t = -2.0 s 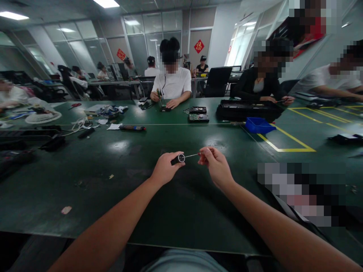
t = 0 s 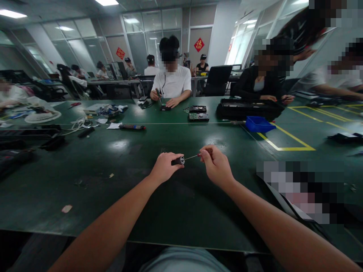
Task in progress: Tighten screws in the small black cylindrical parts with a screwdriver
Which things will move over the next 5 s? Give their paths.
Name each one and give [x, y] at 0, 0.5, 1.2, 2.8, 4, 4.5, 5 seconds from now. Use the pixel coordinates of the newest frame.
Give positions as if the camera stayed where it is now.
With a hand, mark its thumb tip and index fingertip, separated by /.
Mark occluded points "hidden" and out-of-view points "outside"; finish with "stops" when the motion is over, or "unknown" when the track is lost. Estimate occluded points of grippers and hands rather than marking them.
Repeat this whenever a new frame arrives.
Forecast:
small round silver insert: [183, 161] [186, 170] hidden hidden hidden hidden hidden
left hand: [183, 166]/[184, 156] [182, 165]/[183, 155] [187, 169]/[187, 164] unknown

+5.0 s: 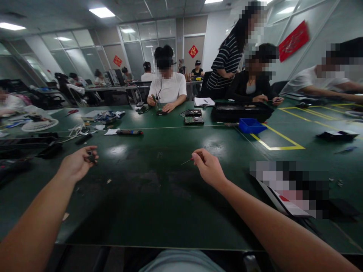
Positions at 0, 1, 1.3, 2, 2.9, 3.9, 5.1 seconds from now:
small black cylindrical part with silver rim: hidden [178, 168] [174, 160] stops
right hand: [193, 154]/[192, 157] [195, 153]/[193, 156] [199, 150]/[197, 152] [193, 154]/[195, 158] [196, 152]/[192, 158] [195, 154]/[191, 153] [199, 148]/[197, 152]

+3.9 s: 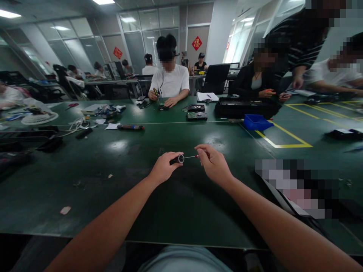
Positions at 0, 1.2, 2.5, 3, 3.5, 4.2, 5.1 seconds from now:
right hand: [199, 150]/[195, 150] [203, 145]/[201, 149] [198, 149]/[197, 151] [200, 146]/[194, 153] [203, 144]/[190, 148] [201, 147]/[195, 141] [199, 148]/[196, 147]

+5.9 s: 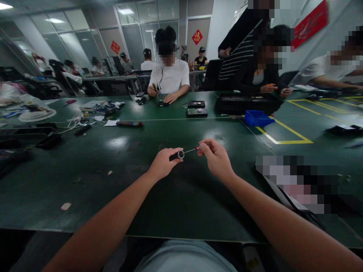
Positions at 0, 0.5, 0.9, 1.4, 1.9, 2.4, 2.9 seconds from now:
small black cylindrical part with silver rim: [178, 156] [180, 156] [179, 155] [178, 155] [178, 156] [178, 156] [173, 146]
small round silver insert: hidden hidden hidden hidden hidden [183, 156] [190, 164]
left hand: [182, 160]/[184, 149] [184, 161]/[186, 150] [183, 160]/[185, 149] [183, 159]/[185, 149] [182, 160]/[184, 149] [182, 161]/[183, 150] [178, 149]/[177, 143]
right hand: [201, 144]/[199, 145] [206, 138]/[204, 144] [205, 141]/[202, 145] [202, 144]/[200, 147] [208, 141]/[205, 144] [203, 143]/[202, 147] [203, 143]/[202, 146]

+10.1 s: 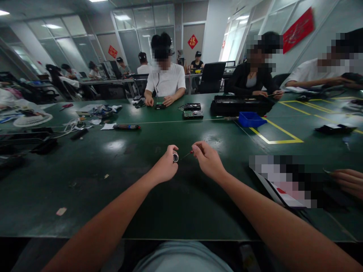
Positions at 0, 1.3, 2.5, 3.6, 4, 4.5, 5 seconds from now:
right hand: [194, 146]/[192, 149] [190, 148]/[195, 155] [194, 147]/[191, 151] [195, 147]/[191, 150] [194, 145]/[191, 148] [199, 139]/[197, 146] [198, 143]/[195, 148]

